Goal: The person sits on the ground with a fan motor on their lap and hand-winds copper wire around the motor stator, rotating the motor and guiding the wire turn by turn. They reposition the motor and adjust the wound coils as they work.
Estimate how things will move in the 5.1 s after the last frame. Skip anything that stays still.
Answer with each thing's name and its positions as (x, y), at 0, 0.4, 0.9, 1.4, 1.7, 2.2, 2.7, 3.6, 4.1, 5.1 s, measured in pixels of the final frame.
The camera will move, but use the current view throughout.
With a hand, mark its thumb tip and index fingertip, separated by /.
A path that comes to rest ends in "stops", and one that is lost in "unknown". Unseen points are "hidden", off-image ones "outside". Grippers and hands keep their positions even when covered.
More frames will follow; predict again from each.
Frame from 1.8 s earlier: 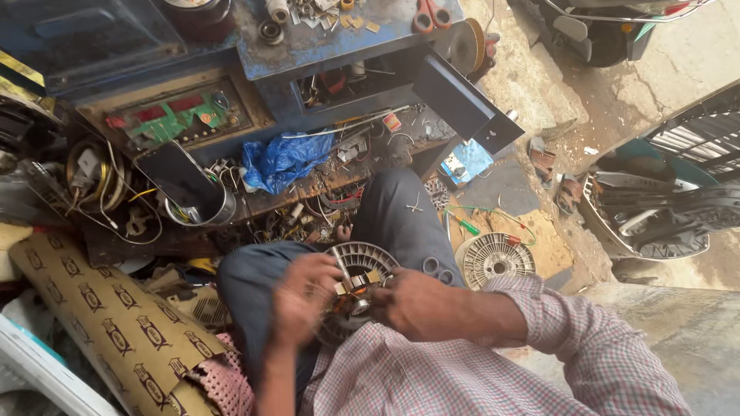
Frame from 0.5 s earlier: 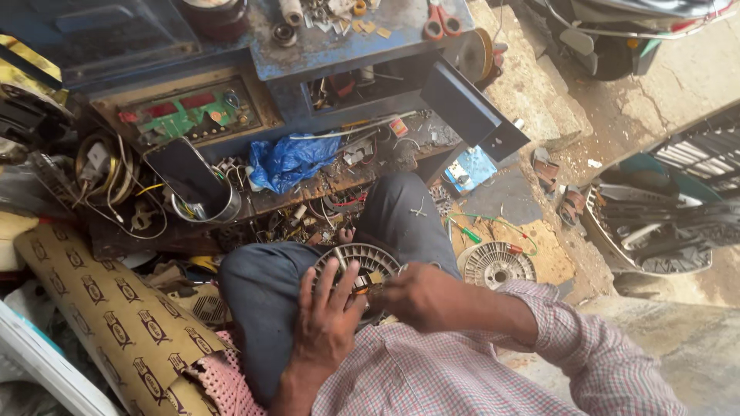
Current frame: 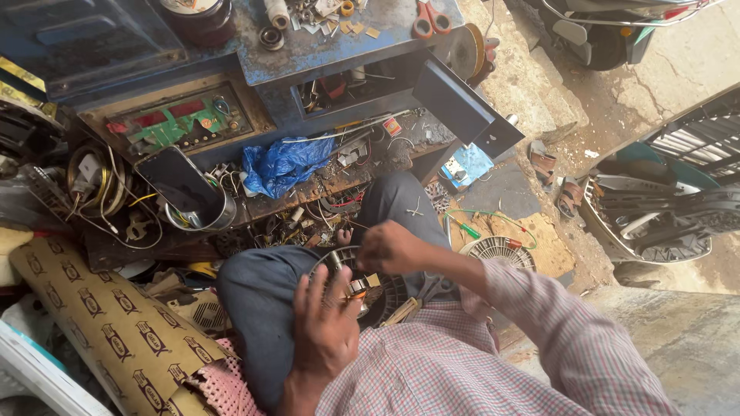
thin copper wire strand: (360, 225) (360, 227) (362, 228) (371, 229) (377, 230) (333, 209) (376, 239) hidden hidden hidden
left hand: (359, 309)/(358, 297) (340, 277)/(340, 270) (354, 312)/(357, 297) (338, 281)/(339, 275) (355, 313)/(361, 297) (352, 260)/(342, 255) (351, 314)/(360, 304) (340, 282)/(347, 277) (343, 283)/(346, 278) (335, 279)/(340, 270)
right hand: (359, 268)/(359, 263) (361, 317)/(367, 307) (370, 272)/(366, 268) (363, 324)/(371, 314) (387, 298)/(380, 294) (347, 249)/(348, 245) (387, 309)/(378, 303) (349, 309)/(353, 300) (350, 315)/(354, 301) (394, 341)/(399, 336)

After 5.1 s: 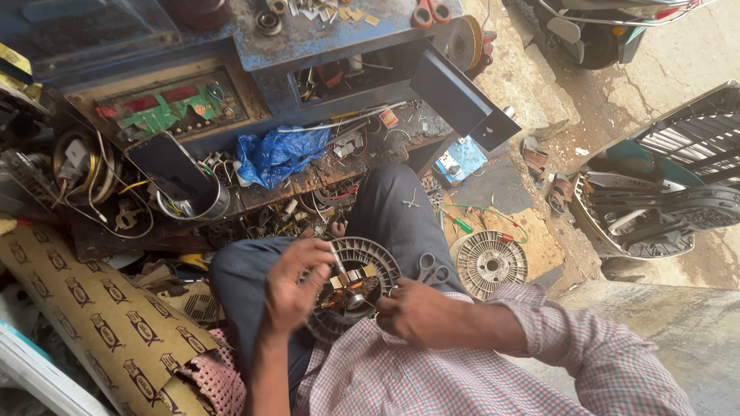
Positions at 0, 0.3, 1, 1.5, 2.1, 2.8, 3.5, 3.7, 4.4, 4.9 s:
fan motor stator with copper coils and shaft: (350, 284) (352, 280) (341, 293) (333, 289) (353, 279) (338, 291) (354, 281) (358, 285) (354, 281) (342, 283)
thin copper wire strand: hidden (370, 218) hidden hidden (372, 235) hidden hidden (373, 211) hidden hidden
left hand: (331, 269)/(336, 260) (353, 306)/(359, 290) (347, 256)/(345, 253) (338, 265)/(340, 260) (348, 291)/(353, 279) (336, 265)/(336, 260) (345, 279)/(351, 275) (363, 294)/(358, 297) (358, 293)/(354, 291) (350, 258)/(344, 255)
right hand: (389, 331)/(393, 327) (380, 282)/(372, 275) (335, 269)/(335, 260) (342, 286)/(339, 273) (383, 306)/(376, 297) (354, 293)/(354, 285) (419, 329)/(404, 321) (405, 278)/(395, 276) (385, 252)/(383, 250) (383, 303)/(378, 296)

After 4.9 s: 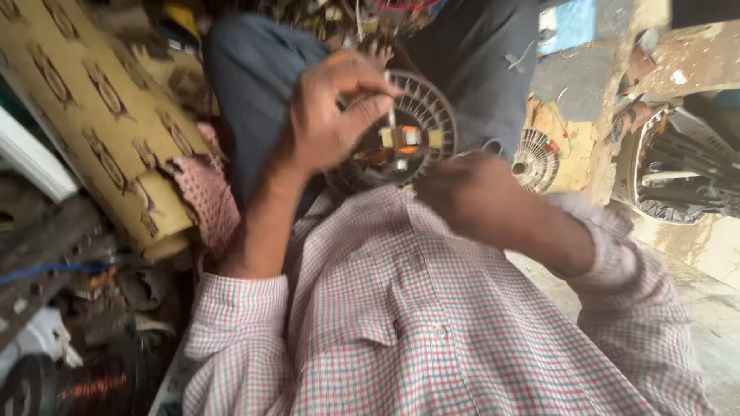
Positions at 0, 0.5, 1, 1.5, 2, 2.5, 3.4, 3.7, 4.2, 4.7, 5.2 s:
thin copper wire strand: hidden hidden hidden hidden (448, 108) hidden hidden (423, 66) (408, 57) hidden hidden
left hand: (421, 114)/(414, 105) (407, 109)/(400, 101) (410, 98)/(393, 94) (389, 149)/(391, 145) (400, 158)/(399, 151) (405, 135)/(407, 128) (399, 110)/(394, 103) (394, 125)/(408, 123) (408, 97)/(407, 88) (417, 94)/(401, 79) (395, 104)/(388, 96)
right hand: (422, 180)/(421, 170) (412, 131)/(415, 123) (421, 68)/(426, 70) (428, 99)/(428, 83) (438, 115)/(439, 108) (434, 172)/(425, 164) (415, 64)/(418, 56) (433, 169)/(426, 161) (420, 163)/(422, 160) (421, 86)/(423, 79) (419, 69)/(426, 58)

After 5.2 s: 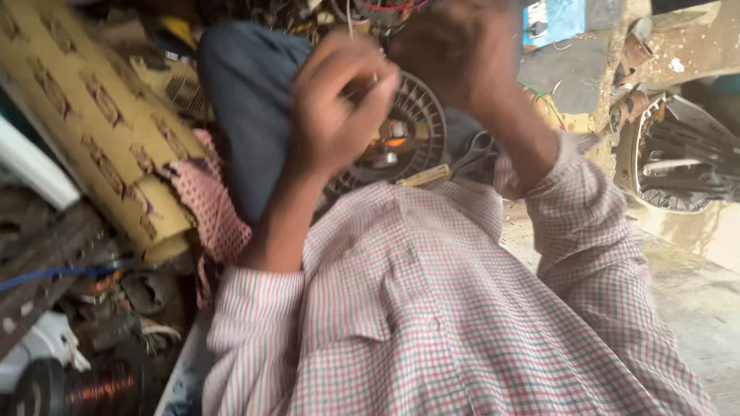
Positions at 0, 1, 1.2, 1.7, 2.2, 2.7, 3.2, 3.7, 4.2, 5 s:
fan motor stator with copper coils and shaft: (388, 136) (394, 137) (395, 138) (385, 141) (375, 119) (382, 98) (410, 105) (392, 109) (405, 107) (392, 140)
thin copper wire strand: hidden (430, 96) (423, 57) (420, 118) (354, 46) (363, 50) (372, 53) (365, 50) (360, 41) (366, 61)
left hand: (382, 104)/(376, 96) (403, 142)/(404, 136) (391, 165)/(391, 157) (377, 155)/(366, 108) (361, 101)/(336, 56) (396, 67)/(388, 54) (372, 100)/(351, 66) (367, 91)/(354, 87) (371, 116)/(344, 57) (394, 156)/(383, 108)
right hand: (405, 68)/(411, 58) (436, 161)/(426, 157) (434, 118)/(443, 111) (452, 65)/(447, 70) (417, 85)/(395, 81) (425, 54)/(396, 54) (475, 60)/(433, 59) (452, 84)/(423, 77) (462, 79)/(422, 74) (402, 161)/(404, 128)

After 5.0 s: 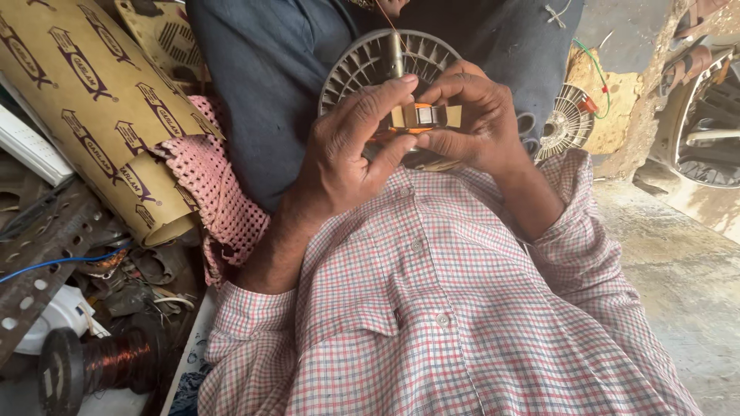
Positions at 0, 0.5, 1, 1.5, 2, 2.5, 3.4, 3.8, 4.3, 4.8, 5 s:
fan motor stator with copper coils and shaft: (413, 118) (409, 118) (413, 118) (398, 115) (393, 118) (408, 109) (402, 118) (408, 114) (404, 118) (398, 119) (405, 112)
thin copper wire strand: (386, 16) (435, 20) hidden hidden hidden hidden hidden (422, 43) hidden hidden hidden
left hand: (414, 139)/(404, 84) (408, 136)/(402, 117) (430, 124)/(432, 114) (428, 65)/(420, 62) (418, 59)/(402, 44) (406, 76)/(401, 69) (414, 82)/(420, 80) (399, 138)/(395, 130) (409, 116)/(402, 111) (424, 59)/(426, 49) (403, 143)/(408, 136)
right hand: (422, 141)/(427, 101) (444, 111)/(448, 100) (450, 134)/(447, 132) (431, 152)/(428, 149) (423, 92)/(418, 83) (438, 21)/(445, 10) (437, 155)/(424, 141) (429, 88)/(436, 75) (453, 153)/(452, 148) (437, 162)/(420, 155) (448, 89)/(462, 82)

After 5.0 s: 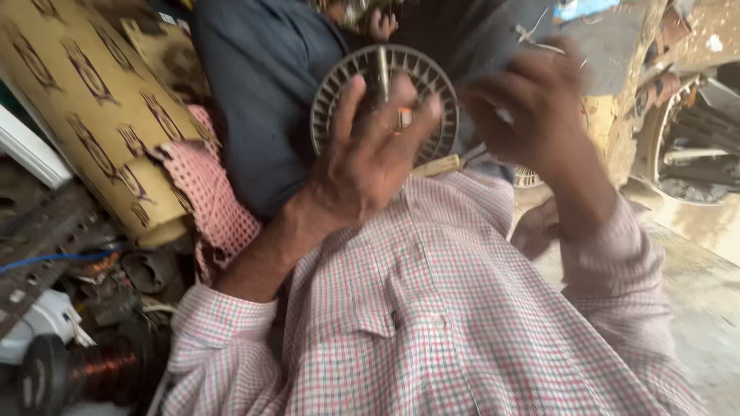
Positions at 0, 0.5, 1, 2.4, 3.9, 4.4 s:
thin copper wire strand: hidden hidden (412, 49) hidden hidden (414, 19)
left hand: (396, 148)/(401, 142) (379, 83)/(379, 71) (394, 145)/(393, 142) (395, 85)/(388, 78) (422, 71)/(395, 65) (397, 145)/(389, 144)
right hand: (438, 99)/(451, 92) (432, 195)/(427, 185) (424, 86)/(427, 73) (425, 43)/(433, 38) (422, 39)/(422, 30) (426, 46)/(437, 35)

